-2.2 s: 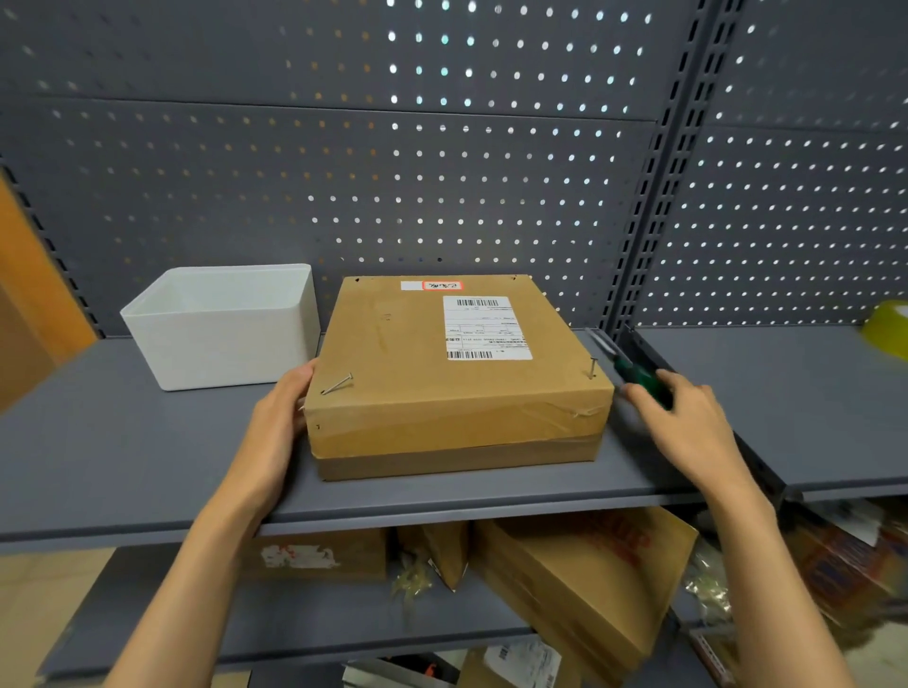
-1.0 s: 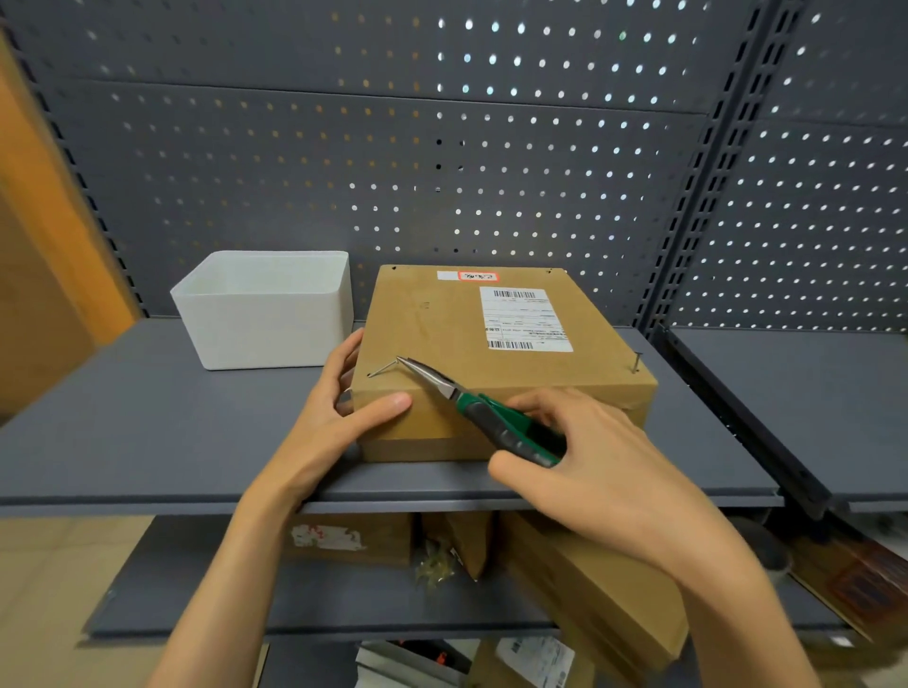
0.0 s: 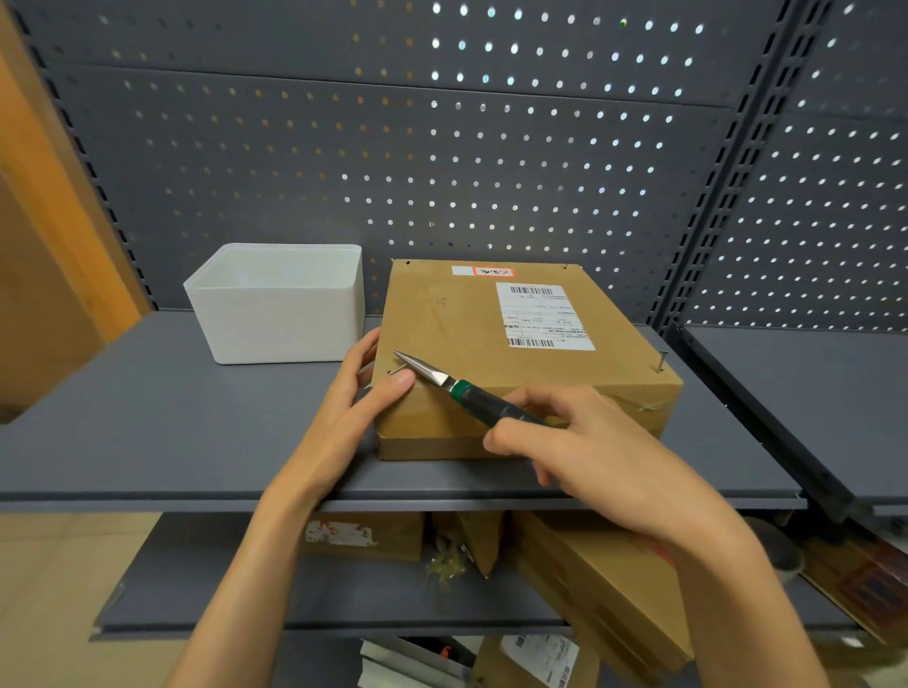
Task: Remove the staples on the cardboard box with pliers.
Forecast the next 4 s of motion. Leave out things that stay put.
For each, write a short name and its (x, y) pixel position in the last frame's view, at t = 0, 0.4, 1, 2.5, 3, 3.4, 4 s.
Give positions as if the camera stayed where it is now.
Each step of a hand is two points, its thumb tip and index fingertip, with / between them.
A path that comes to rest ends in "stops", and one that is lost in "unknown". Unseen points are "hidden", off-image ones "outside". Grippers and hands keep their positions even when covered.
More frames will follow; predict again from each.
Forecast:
green-handled needle-nose pliers: (474, 399) (470, 401) (467, 404) (364, 295) (512, 232) (747, 329) (734, 421)
left hand: (403, 375)/(392, 322) (405, 376)/(389, 317) (407, 375)/(402, 324) (409, 375)/(384, 328) (409, 375)/(392, 328) (460, 352)/(446, 313) (620, 397)/(609, 369)
right hand: (472, 432)/(483, 428) (482, 444)/(474, 422) (468, 443)/(479, 429) (356, 321)/(386, 273) (488, 267)/(517, 237) (692, 361)/(735, 330) (703, 483)/(754, 420)

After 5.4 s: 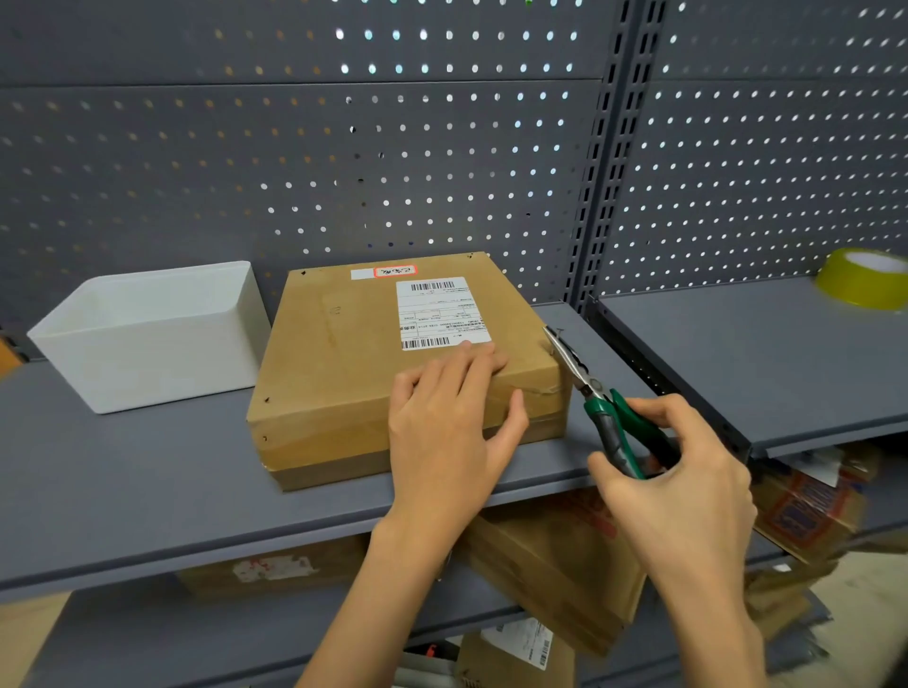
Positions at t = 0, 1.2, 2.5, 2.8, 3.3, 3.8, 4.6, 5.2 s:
green-handled needle-nose pliers: (606, 407) (589, 375) (250, 282) (327, 246) (462, 280) (483, 286) (411, 292) (405, 302)
thin metal nail: (555, 345) (533, 314) hidden hidden hidden hidden hidden hidden
left hand: (515, 384)/(499, 357) (513, 390)/(500, 363) (330, 412)/(322, 390) (320, 399)/(319, 396) (317, 346)/(309, 324) (374, 329)/(356, 314) (366, 335)/(338, 321) (366, 334)/(339, 321)
right hand: (583, 454)/(617, 416) (565, 427)/(596, 386) (258, 307)/(272, 271) (327, 273)/(340, 245) (463, 311)/(472, 273) (480, 320)/(488, 275) (412, 323)/(411, 281) (394, 328)/(411, 294)

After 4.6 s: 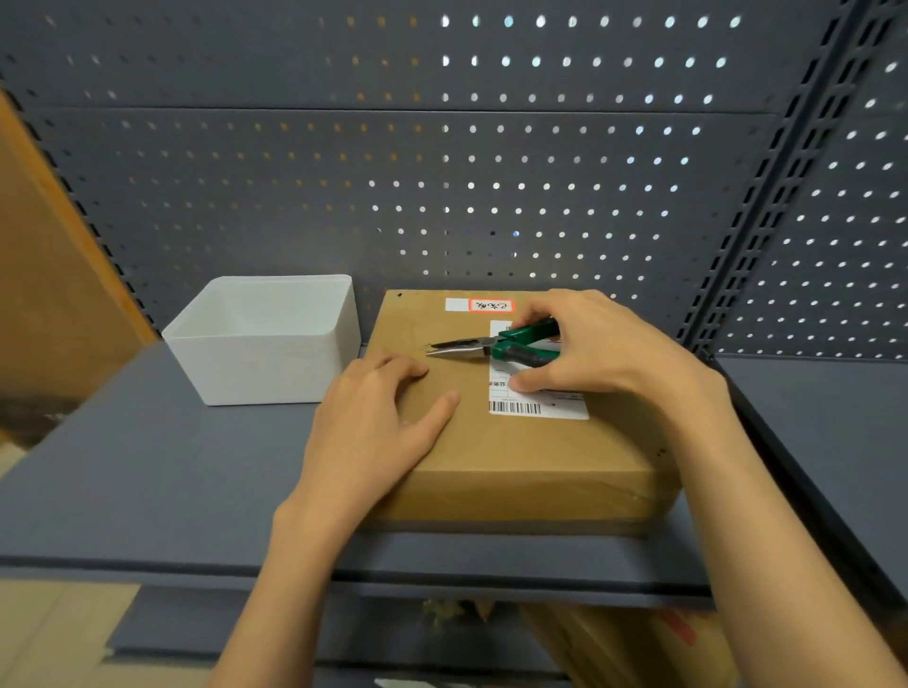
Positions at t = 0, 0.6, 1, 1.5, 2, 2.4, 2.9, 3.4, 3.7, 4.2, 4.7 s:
green-handled needle-nose pliers: (508, 345) (499, 355) (495, 357) (490, 350) (491, 341) (491, 331) (489, 330) (491, 328) (473, 330) (390, 320) (356, 333)
small metal staple: (430, 350) (430, 350) (429, 347) (426, 344) (431, 325) (427, 303) (427, 304) (430, 297) (411, 295) (332, 289) hidden
left hand: (456, 389)/(428, 363) (457, 389)/(430, 363) (457, 389)/(429, 365) (457, 389)/(430, 364) (457, 390)/(430, 363) (457, 389)/(430, 363) (458, 388)/(431, 363) (457, 390)/(430, 364) (457, 387)/(430, 361) (436, 382)/(433, 375) (399, 394)/(398, 386)
right hand: (505, 381)/(510, 331) (486, 386)/(508, 345) (474, 377)/(514, 372) (477, 370)/(515, 375) (483, 355)/(515, 369) (487, 347)/(513, 361) (485, 347)/(514, 364) (484, 344)/(506, 357) (464, 348)/(486, 347) (389, 334)/(415, 335) (356, 349)/(378, 338)

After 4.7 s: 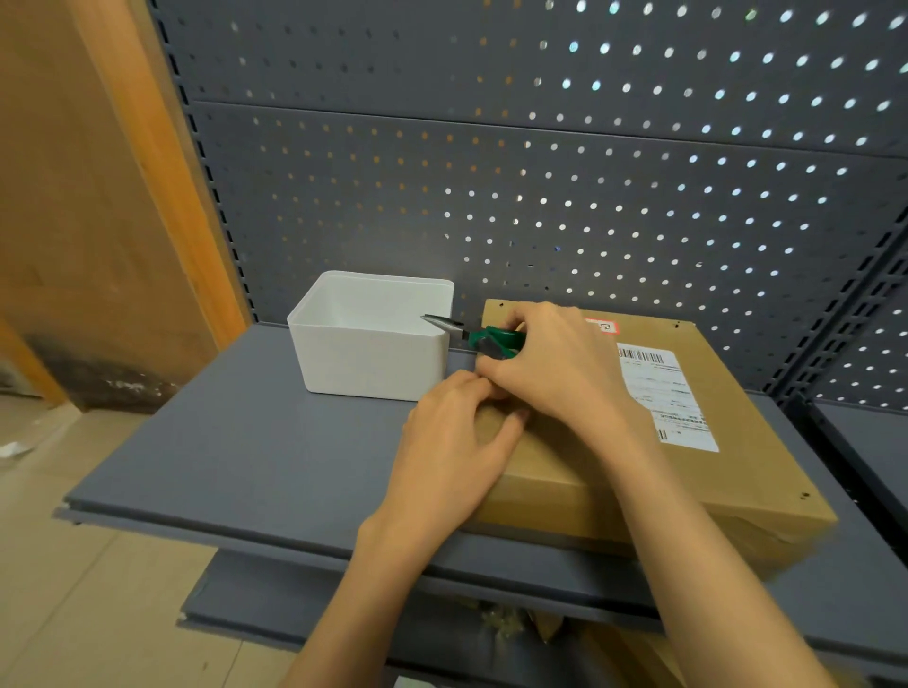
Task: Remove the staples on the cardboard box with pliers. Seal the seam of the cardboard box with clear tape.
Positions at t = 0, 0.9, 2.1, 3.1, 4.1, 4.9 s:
green-handled needle-nose pliers: (488, 339) (794, 336) (782, 456) (784, 469) stops
left hand: (527, 404)/(521, 396) (547, 383)/(533, 374) (543, 400)/(529, 406) (597, 379)/(588, 369) outside outside
right hand: (480, 355)/(500, 345) (761, 339)/(800, 333) (781, 464)/(803, 465) (860, 422)/(866, 416) outside outside

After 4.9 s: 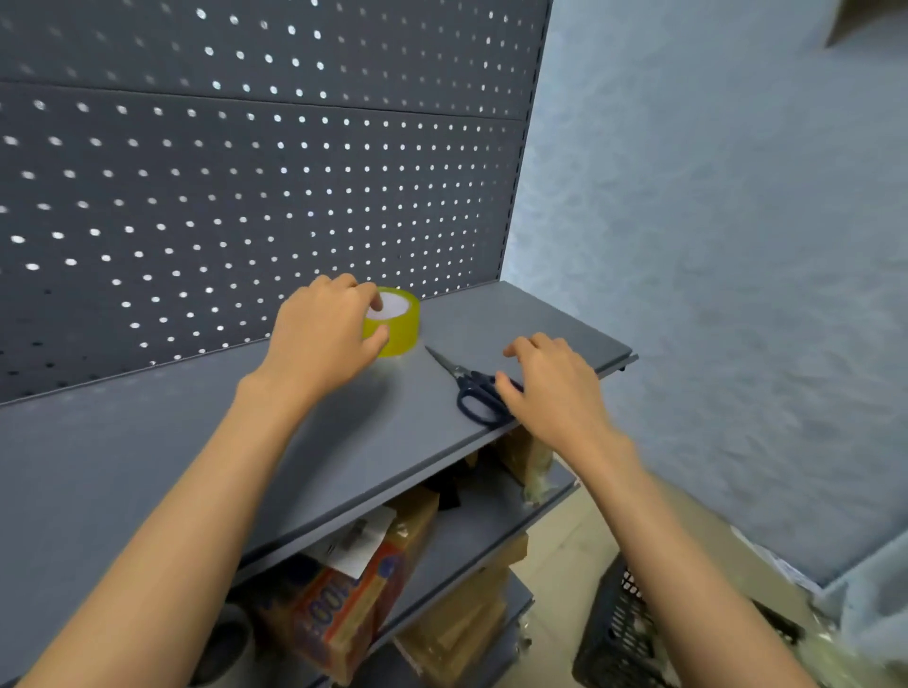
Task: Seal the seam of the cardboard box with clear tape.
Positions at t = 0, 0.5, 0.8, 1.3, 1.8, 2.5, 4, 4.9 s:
yellowish roll of clear tape: (392, 321) (379, 320) (372, 320) (355, 297) (194, 331) outside hidden hidden
dark blue scissors: (472, 386) (463, 389) (466, 381) (474, 328) (382, 331) outside outside hidden
left hand: (383, 318)/(373, 298) (401, 330)/(384, 314) (405, 339)/(381, 325) (398, 313)/(372, 299) (280, 351)/(233, 330) outside unknown
right hand: (496, 365)/(507, 346) (474, 395)/(507, 386) (478, 386)/(507, 385) (488, 332)/(513, 337) (401, 341)/(425, 341) outside/(40, 528) outside unknown

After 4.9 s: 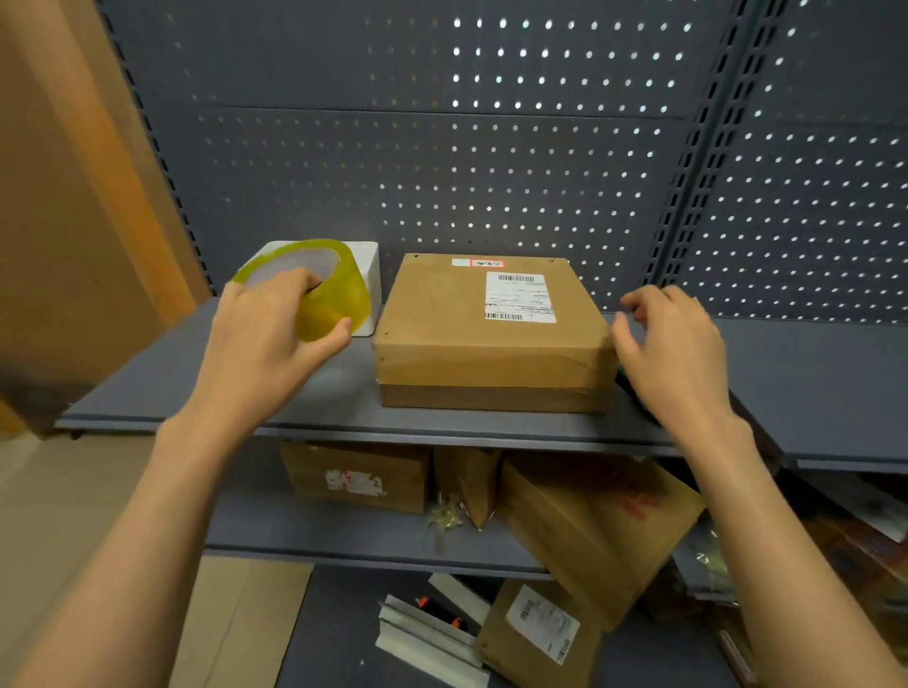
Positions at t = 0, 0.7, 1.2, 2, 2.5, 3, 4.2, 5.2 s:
yellowish roll of clear tape: (306, 288) (284, 385) (302, 395) (314, 394) (320, 410) (345, 419) (346, 455) (381, 410)
left hand: (350, 311)/(322, 282) (281, 337)/(299, 354) (276, 349)/(321, 363) (307, 366)/(332, 360) (315, 379)/(338, 372) (343, 393)/(363, 382) (358, 407)/(377, 425) (377, 354)/(408, 370)
right hand: (624, 309)/(630, 295) (279, 343)/(283, 320) (286, 358)/(290, 355) (305, 343)/(307, 339) (309, 363)/(304, 352) (339, 371)/(339, 376) (365, 382)/(363, 381) (375, 306)/(373, 306)

